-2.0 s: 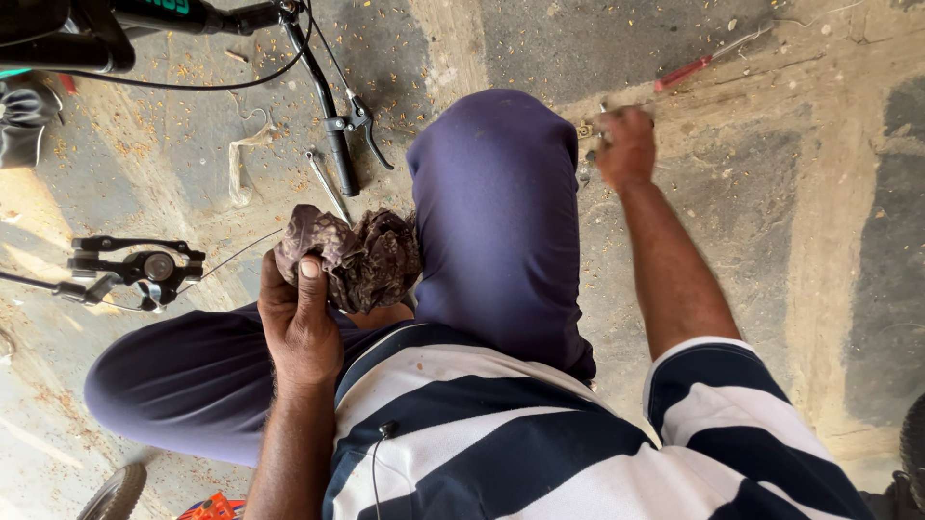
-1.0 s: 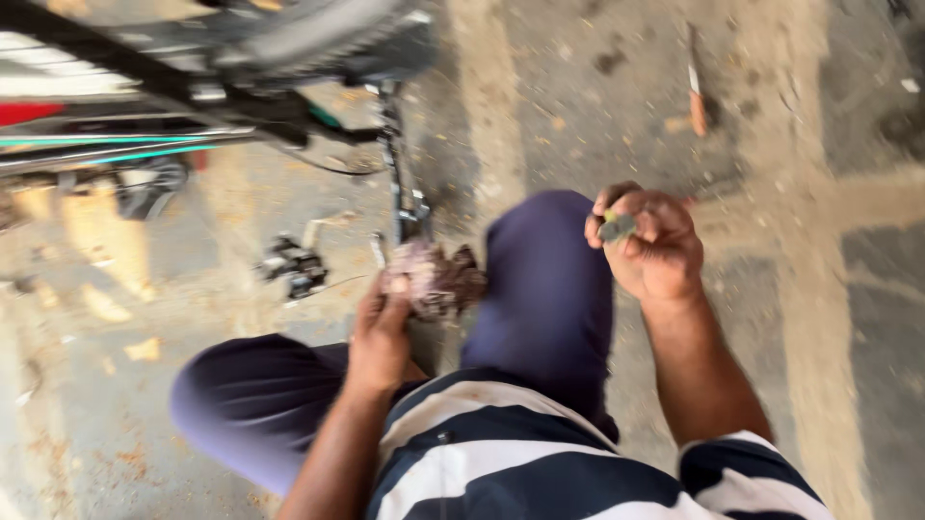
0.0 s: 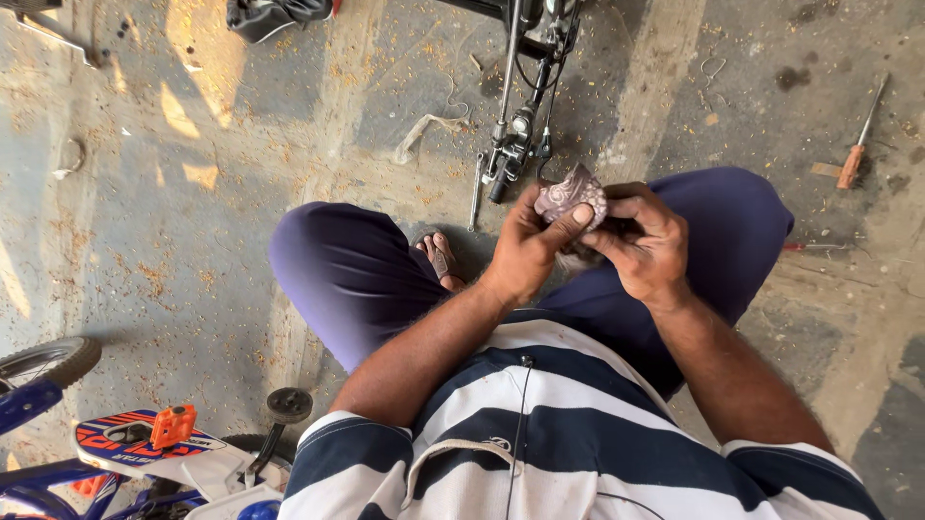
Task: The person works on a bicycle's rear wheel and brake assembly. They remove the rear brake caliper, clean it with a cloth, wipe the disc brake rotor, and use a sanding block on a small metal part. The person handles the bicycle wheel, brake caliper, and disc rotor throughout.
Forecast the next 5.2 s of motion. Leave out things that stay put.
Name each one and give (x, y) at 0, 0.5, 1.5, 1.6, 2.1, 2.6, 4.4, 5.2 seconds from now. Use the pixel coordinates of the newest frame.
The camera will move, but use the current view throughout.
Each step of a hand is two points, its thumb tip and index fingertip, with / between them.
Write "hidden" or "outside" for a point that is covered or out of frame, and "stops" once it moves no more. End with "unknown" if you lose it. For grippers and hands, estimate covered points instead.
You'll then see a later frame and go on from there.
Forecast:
dirty patterned cloth rag: (572, 202) (551, 215) (501, 240) (506, 265) (838, 221) (744, 181) (688, 183) (688, 183)
small metal brake pad: (602, 226) (592, 228) hidden hidden outside hidden hidden hidden
left hand: (581, 212)/(580, 195) (570, 220)/(571, 201) (536, 276)/(531, 239) (571, 286)/(566, 255) outside (767, 197)/(771, 160) (799, 252)/(838, 216) (895, 305)/(908, 249)
right hand: (585, 233)/(597, 211) (578, 246)/(585, 210) (564, 295)/(574, 277) (596, 323)/(609, 305) outside outside outside outside

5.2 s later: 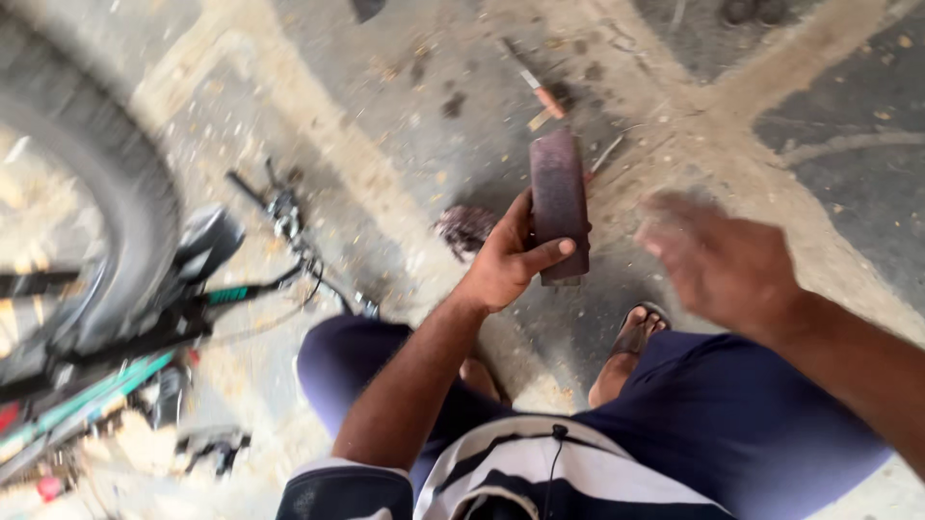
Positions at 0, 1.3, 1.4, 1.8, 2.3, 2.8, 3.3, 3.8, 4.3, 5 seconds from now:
folded maroon sandpaper: (559, 202) (167, 273) (127, 280) (253, 258) (401, 232) (531, 262) (559, 250) (553, 248) (537, 235) (539, 241)
flat gray-green sanding block: (561, 279) (573, 178) (572, 182) (566, 195) (561, 191) (569, 190) (578, 189) (569, 187) (541, 170) hidden
left hand: (569, 241)/(555, 182) (620, 194)/(607, 219) (628, 200)/(612, 223) (607, 205)/(599, 219) (582, 203)/(589, 210) (465, 230)/(554, 238) (559, 270)/(559, 223) (549, 260)/(545, 215) (531, 250)/(499, 191) (551, 286)/(551, 219)
right hand: (648, 257)/(646, 228) (267, 246)/(264, 247) (221, 301)/(224, 305) (203, 295)/(203, 298) (448, 212)/(461, 203) (572, 218)/(576, 202) (579, 217)/(607, 195) (563, 235)/(581, 222) (553, 249)/(557, 262) (596, 247)/(590, 232)

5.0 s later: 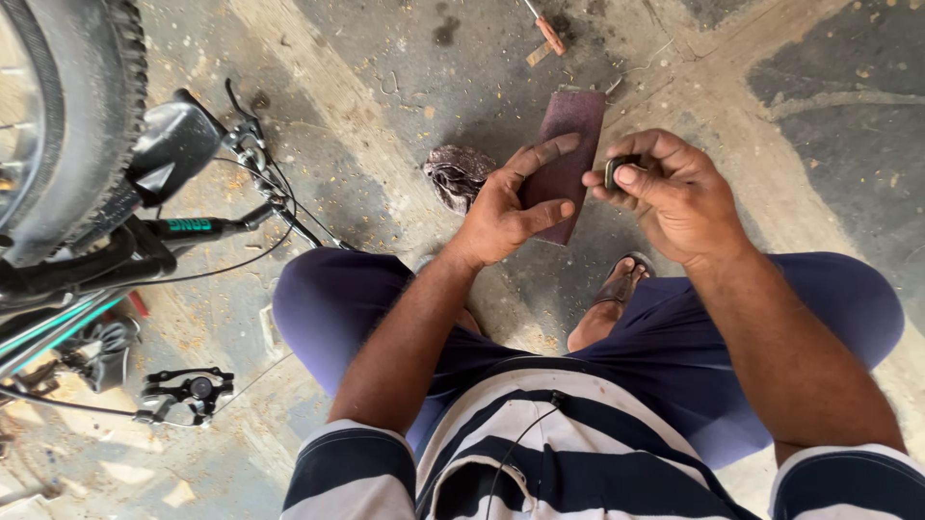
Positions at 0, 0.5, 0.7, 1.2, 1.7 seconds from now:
small metal brake pad: (619, 172) (578, 182) (577, 181) (579, 189) (578, 188)
left hand: (573, 213)/(576, 141) (576, 221)/(581, 140) (562, 232)/(573, 139) (564, 247)/(577, 142) (561, 255)/(574, 146)
right hand: (623, 173)/(618, 155) (590, 195)/(586, 179) (583, 203)/(576, 184) (581, 205)/(584, 190) (588, 219)/(585, 207)

